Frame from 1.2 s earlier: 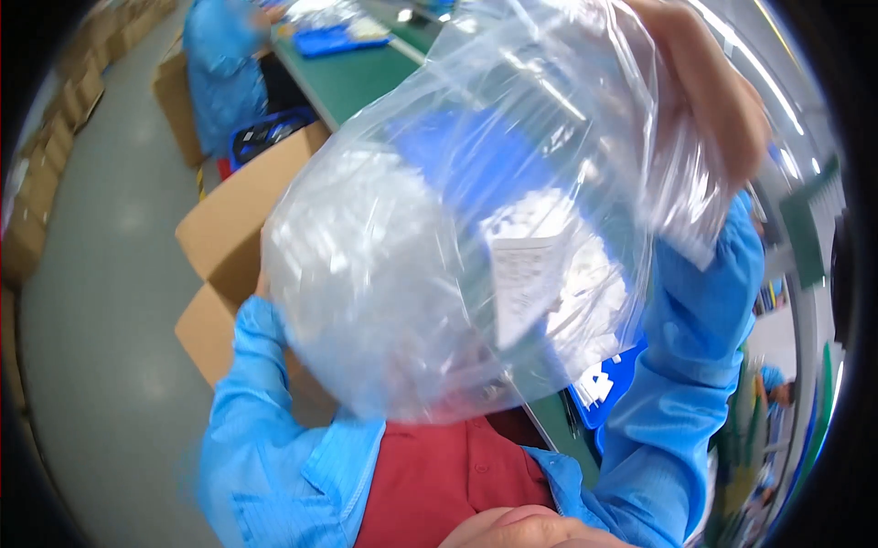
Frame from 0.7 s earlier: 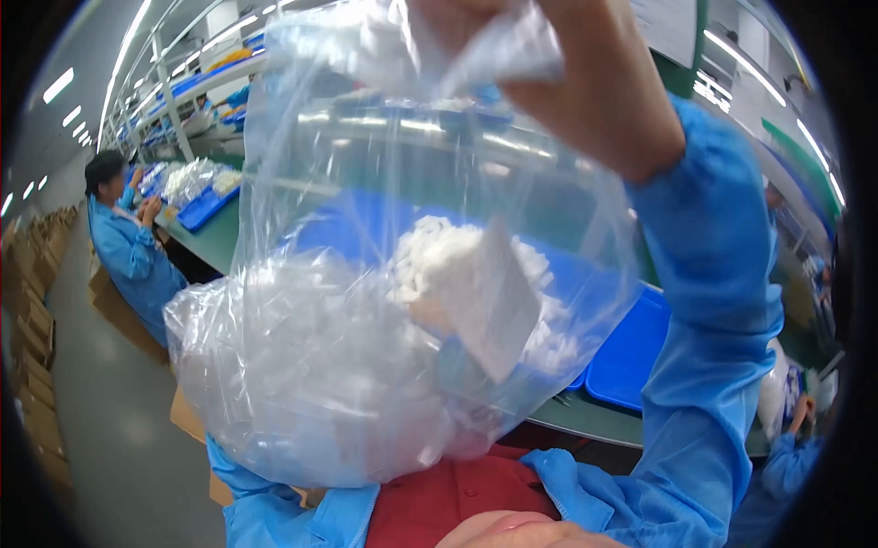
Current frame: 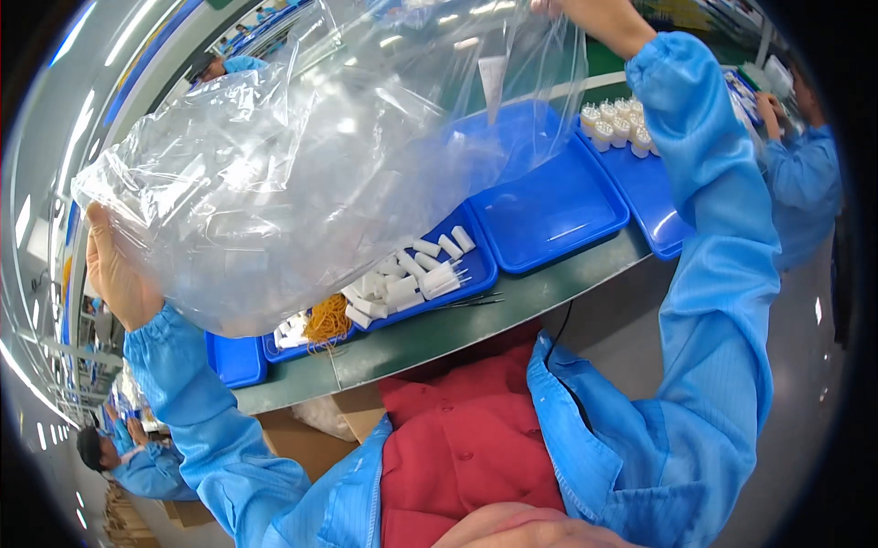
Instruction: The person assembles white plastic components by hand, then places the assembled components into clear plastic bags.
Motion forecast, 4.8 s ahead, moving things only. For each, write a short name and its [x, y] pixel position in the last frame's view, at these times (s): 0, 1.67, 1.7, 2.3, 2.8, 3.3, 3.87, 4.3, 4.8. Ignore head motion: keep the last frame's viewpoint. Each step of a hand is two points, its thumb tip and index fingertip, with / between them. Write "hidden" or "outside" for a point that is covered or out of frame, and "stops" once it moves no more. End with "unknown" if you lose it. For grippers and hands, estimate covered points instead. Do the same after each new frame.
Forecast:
large clear plastic bag: [322, 164] [316, 175] [316, 172] [278, 203] [261, 219] [251, 227] [253, 244] stops
heap of clear plastic tubes: [288, 212] [376, 125] [375, 124] [391, 147] [396, 164] [389, 174] [405, 190] [452, 194] [443, 175]
left hand: [96, 212]/[115, 188] [81, 177]/[88, 174] [79, 179]/[86, 176] [61, 215]/[66, 215] [49, 252]/[53, 248] [50, 272]/[56, 270] [71, 304]/[74, 305] [54, 313]/[58, 314] [78, 315]/[85, 317]
right hand: outside [469, 45]/[478, 66] [466, 49]/[477, 69] [392, 80]/[401, 97] [350, 100]/[364, 116] [321, 73]/[334, 95] [274, 99]/[304, 110] [253, 52]/[282, 76] [230, 83]/[272, 91]

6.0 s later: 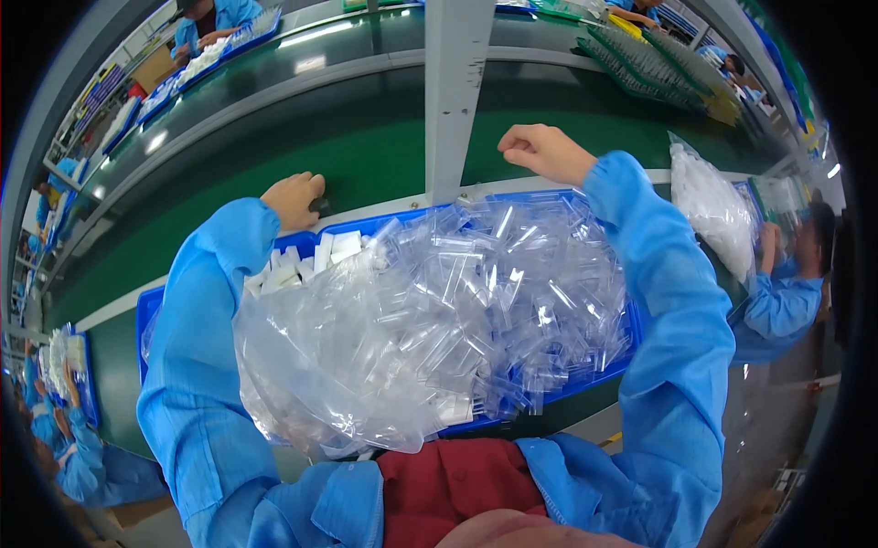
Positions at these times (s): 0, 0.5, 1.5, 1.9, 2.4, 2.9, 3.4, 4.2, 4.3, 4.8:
heap of clear plastic tubes: [501, 301] [501, 301] [501, 301] [501, 301] [553, 288] [558, 299] [564, 302] [555, 292] [567, 283] [555, 287]
left hand: [315, 215]/[318, 191] [302, 200]/[305, 184] [495, 269]/[508, 238] [533, 236]/[542, 201] [539, 195]/[513, 198] [570, 222]/[545, 201] [553, 189]/[538, 190] [561, 201]/[550, 197] [563, 194]/[550, 193] [546, 193]/[532, 176]
right hand: [506, 155]/[504, 148] [474, 203]/[475, 185] [547, 267]/[533, 238] [596, 201]/[587, 187] [587, 203]/[574, 194] [585, 214]/[584, 196] [607, 234]/[610, 200] [535, 337]/[536, 296] [517, 397]/[502, 361] [526, 363]/[517, 328]

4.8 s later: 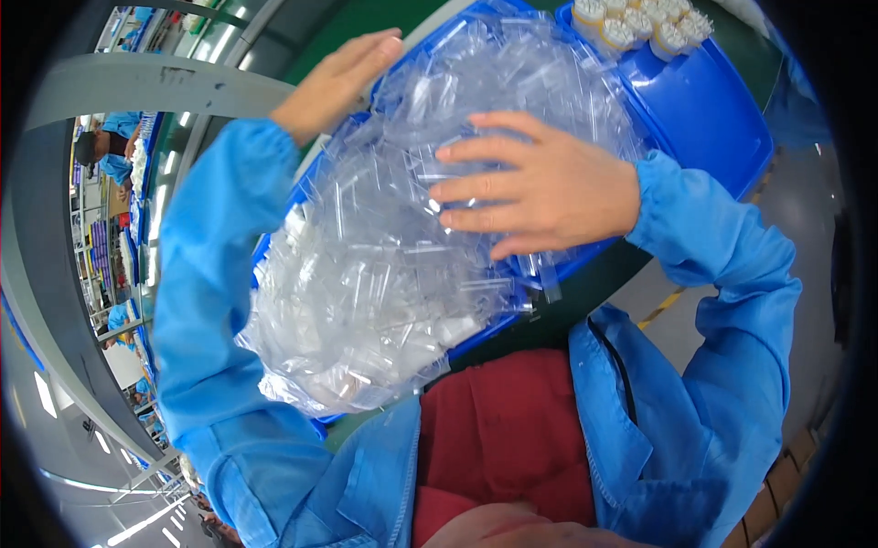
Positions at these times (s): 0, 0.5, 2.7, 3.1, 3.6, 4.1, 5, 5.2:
large clear plastic bag: [350, 318] [350, 318] [207, 369] [209, 384] [208, 390] [198, 378] [252, 373] [246, 344]
heap of clear plastic tubes: [480, 144] [461, 195] [464, 195] [422, 315] [401, 301] [394, 270] stops
left hand: [400, 49]/[400, 36] [343, 508]/[236, 377] unknown
right hand: [505, 248]/[459, 219] [532, 299]/[481, 284] unknown

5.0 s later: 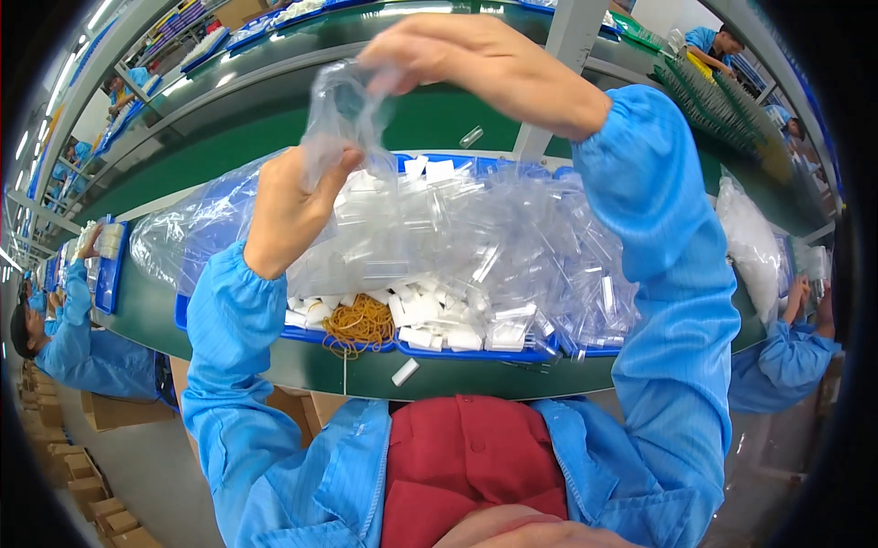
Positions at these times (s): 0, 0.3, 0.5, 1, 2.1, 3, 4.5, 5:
large clear plastic bag: [302, 212] [314, 186] [321, 192] [310, 198] [307, 181] [287, 176] [189, 444] [325, 457]
left hand: [365, 166]/[355, 145] [359, 151]/[361, 152] [360, 156]/[360, 156] [360, 138]/[363, 140] [284, 130]/[303, 121] [199, 138]/[206, 129] [78, 458]/[76, 444] [279, 455]/[275, 457]
right hand: [411, 57]/[392, 60] [488, 126]/[456, 122] [473, 146]/[457, 138] [531, 209]/[515, 180] [438, 220]/[421, 170] [408, 119]/[391, 104] [159, 238]/[163, 231] [374, 197]/[363, 187]

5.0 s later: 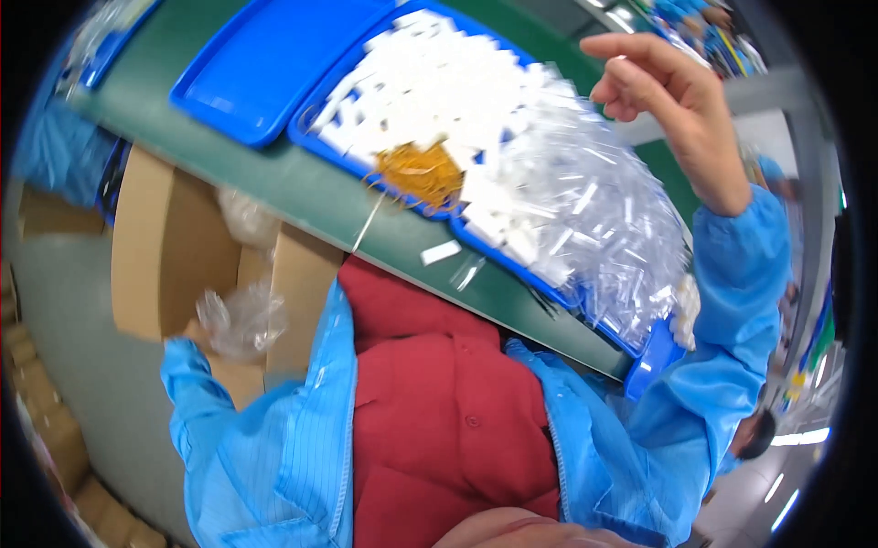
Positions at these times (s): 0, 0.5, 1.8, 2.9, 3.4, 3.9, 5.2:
left hand: [197, 307]/[191, 308] [169, 121]/[169, 110] [468, 63]/[491, 31] [110, 70]/[112, 53] unknown
right hand: [622, 65]/[589, 47] [588, 82]/[588, 64] [582, 109]/[577, 102] [816, 269]/[823, 283] unknown

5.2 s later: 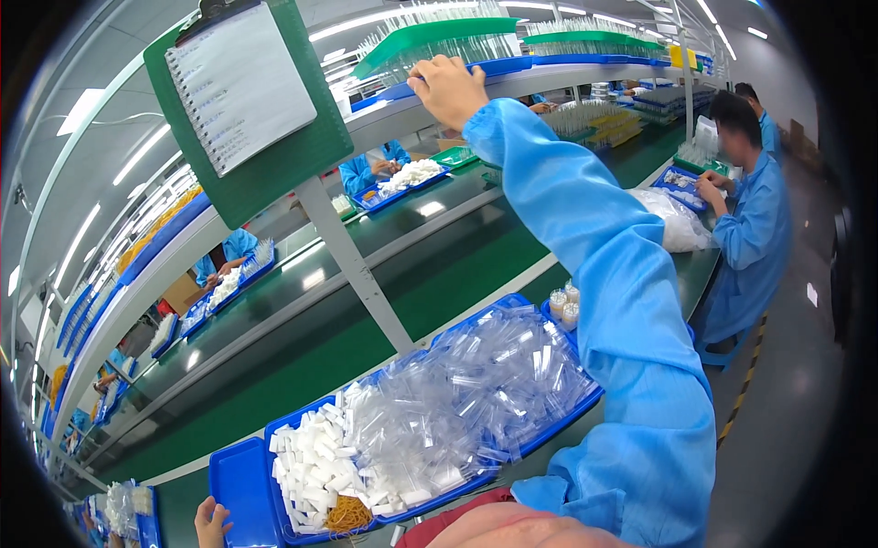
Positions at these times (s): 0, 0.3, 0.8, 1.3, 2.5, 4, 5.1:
green tray of pronged parts: [436, 36] [426, 36] [445, 31] outside [262, 489] [241, 505] [246, 499]
small white plastic sleeve: [398, 536] [398, 536] [398, 536] [398, 536] [398, 536] [398, 536] [400, 495]
left hand: [217, 505]/[211, 497] [208, 524]/[204, 518] [213, 529]/[209, 523] [289, 466]/[287, 435] [226, 543]/[234, 524] [263, 539]/[257, 530] outside/[379, 547]
right hand: [415, 81]/[416, 76] [447, 28]/[445, 16] outside unknown

